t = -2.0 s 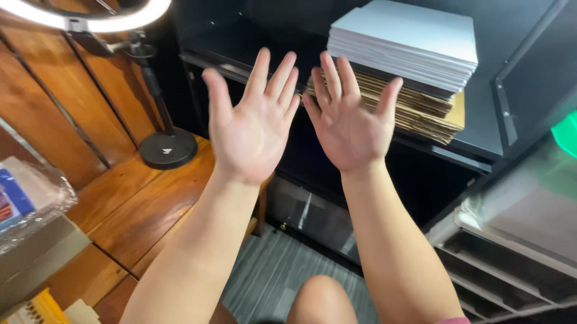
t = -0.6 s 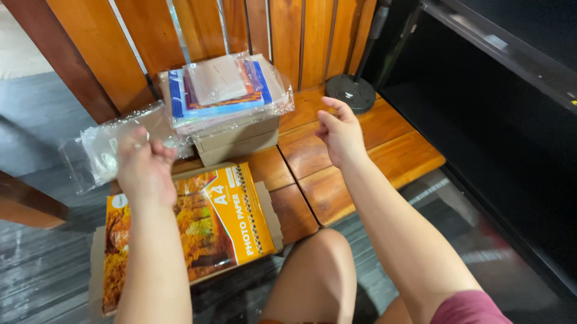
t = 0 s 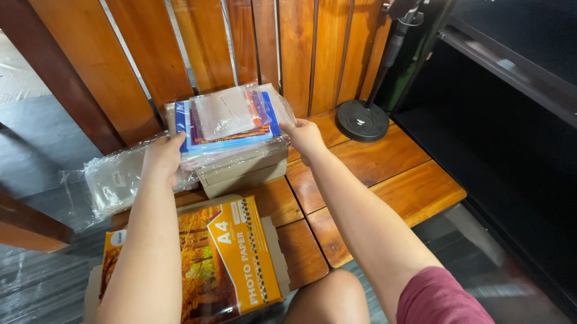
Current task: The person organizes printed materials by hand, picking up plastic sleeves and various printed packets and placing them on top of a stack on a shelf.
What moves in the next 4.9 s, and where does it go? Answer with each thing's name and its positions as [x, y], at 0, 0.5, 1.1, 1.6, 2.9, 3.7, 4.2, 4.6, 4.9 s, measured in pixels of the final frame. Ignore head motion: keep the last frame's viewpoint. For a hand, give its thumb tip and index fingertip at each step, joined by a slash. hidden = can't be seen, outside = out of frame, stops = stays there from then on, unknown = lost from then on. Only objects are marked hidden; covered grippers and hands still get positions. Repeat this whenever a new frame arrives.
thin stack of clear plastic sleeves: hidden hidden hidden hidden [435, 190] [389, 198] stops
wrapped pack of clear sleeves with pink strips: [242, 146] [244, 155] [260, 180] [369, 211] [378, 218] [395, 225] stops
blue printed packets: [225, 131] [225, 138] [246, 154] [345, 176] [365, 194] [339, 205] [277, 218] [271, 220] [274, 223]
orange and purple printed packets with small clear pack: [228, 115] [228, 119] [250, 133] [347, 160] [368, 184] [342, 195] [278, 207] [273, 209] [278, 212]
left hand: [187, 132]/[178, 142] [178, 126]/[173, 147] [211, 154]/[203, 169] [324, 183]/[312, 190] [342, 195]/[327, 186] [307, 209]/[302, 198] [242, 234]/[234, 222] [234, 235]/[224, 223] [240, 235]/[225, 216]
right hand: [278, 124]/[284, 122] [278, 138]/[285, 135] [311, 163]/[315, 154] [424, 201]/[428, 190] [426, 211]/[442, 201] [383, 228]/[388, 215] [325, 235]/[328, 218] [318, 234]/[321, 220] [322, 236]/[324, 225]

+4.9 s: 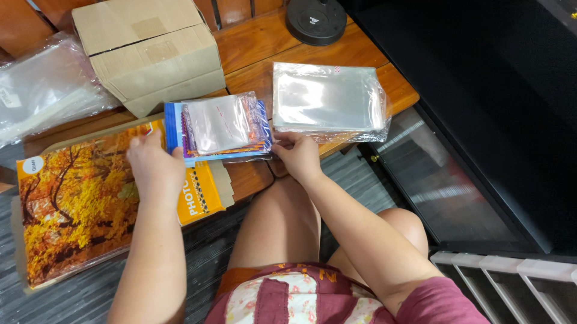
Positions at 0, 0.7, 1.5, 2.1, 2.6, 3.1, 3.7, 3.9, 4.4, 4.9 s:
thin stack of clear plastic sleeves: [325, 97] [331, 95] [336, 93] [507, 18] hidden outside outside outside outside outside
orange and purple printed packets with small clear pack: [222, 126] [293, 129] stops
left hand: [178, 151]/[156, 132] [292, 109]/[280, 107] [290, 110]/[281, 96] [353, 32]/[355, 3] outside outside outside outside outside outside
right hand: [271, 149]/[273, 138] [383, 125]/[391, 119] [379, 115]/[389, 98] outside unknown

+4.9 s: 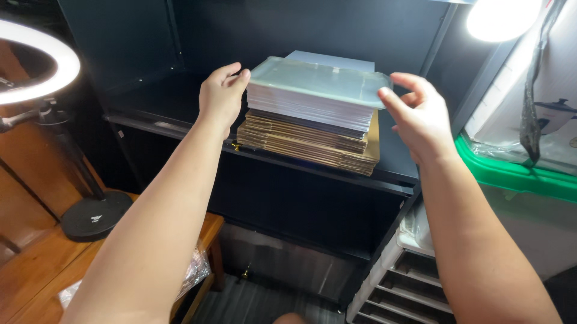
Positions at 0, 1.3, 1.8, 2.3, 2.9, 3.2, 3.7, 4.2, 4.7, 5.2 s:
wrapped pack of clear sleeves with pink strips: [194, 270] [137, 281] [135, 281] [150, 287] [152, 287] [150, 287] [153, 287] [153, 286] [152, 287] [147, 261]
left hand: [248, 70]/[239, 66] outside/[93, 319] [123, 323]/[85, 316] [114, 315]/[86, 322] [117, 318]/[93, 321] [117, 317]/[91, 318] [120, 318]/[94, 317] [120, 317]/[93, 317] [114, 318]/[87, 313] [89, 295]/[66, 283]
right hand: [380, 88]/[393, 76] [205, 261]/[216, 245] [193, 263]/[196, 256] [202, 269]/[199, 255] [205, 266]/[206, 261] [200, 266]/[195, 256] [202, 271]/[197, 259] [202, 271]/[196, 260] [203, 271]/[198, 260] [202, 247]/[196, 234]

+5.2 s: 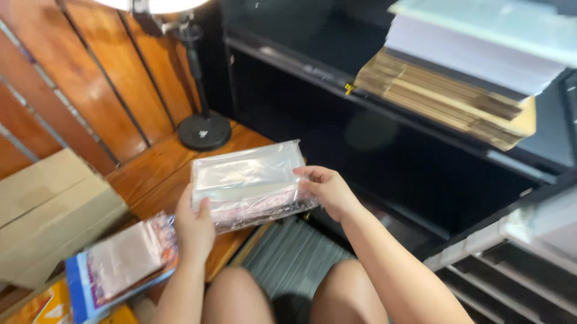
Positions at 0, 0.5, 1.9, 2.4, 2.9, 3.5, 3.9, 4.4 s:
wrapped pack of clear sleeves with pink strips: [252, 184] [301, 114] outside [489, 24] [488, 28] [488, 28] [488, 28] hidden
left hand: [206, 199]/[191, 186] [224, 109]/[204, 86] outside [413, 7]/outside outside [295, 196]/[295, 183] [240, 255]/[240, 245] [165, 280]/[160, 275]
right hand: [298, 185]/[294, 172] [381, 124]/[372, 104] outside [570, 38]/[570, 28] outside [469, 143]/[462, 142] [350, 176]/[347, 175] [249, 214]/[249, 211]

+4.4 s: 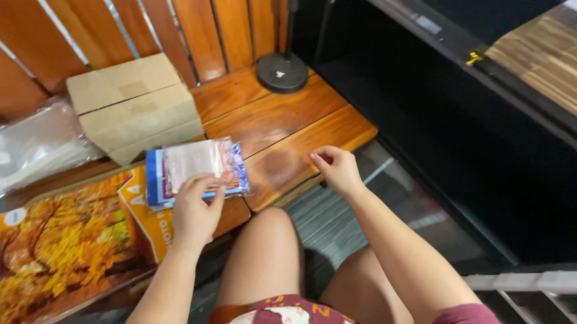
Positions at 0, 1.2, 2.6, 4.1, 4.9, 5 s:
blue printed packets: [194, 178] [210, 174] [280, 157] [293, 217] [376, 156] [408, 124]
orange and purple printed packets with small clear pack: [198, 167] [214, 164] [278, 124] [292, 133] stops
left hand: [224, 188]/[221, 182] [181, 195]/[170, 193] [235, 155]/[230, 156] [252, 245]/[249, 222] [319, 199]/[316, 170] [334, 166]/[335, 136]
right hand: [311, 156]/[311, 154] [259, 184]/[262, 179] [325, 150]/[327, 152] [341, 225]/[338, 213] [446, 195]/[446, 174] [484, 177]/[485, 151]

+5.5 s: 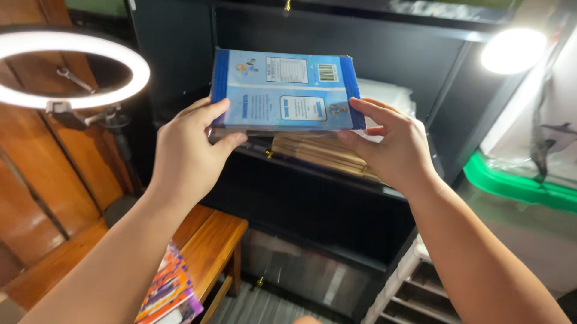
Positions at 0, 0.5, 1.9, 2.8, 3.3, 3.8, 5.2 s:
blue printed packets: [285, 91] [343, 68] [346, 88] [347, 98] hidden hidden hidden
orange and purple printed packets with small clear pack: [169, 290] [169, 290] [169, 290] [169, 290] [169, 290] [126, 297] [128, 293]
left hand: [243, 139]/[226, 98] [302, 78]/[298, 60] [299, 80]/[287, 72] [161, 309]/[154, 295] outside outside outside
right hand: [342, 135]/[352, 101] [380, 94]/[394, 79] [397, 76]/[393, 91] [293, 228]/[290, 219] [225, 284]/[221, 274] outside/[184, 307] [190, 321]/[187, 304]

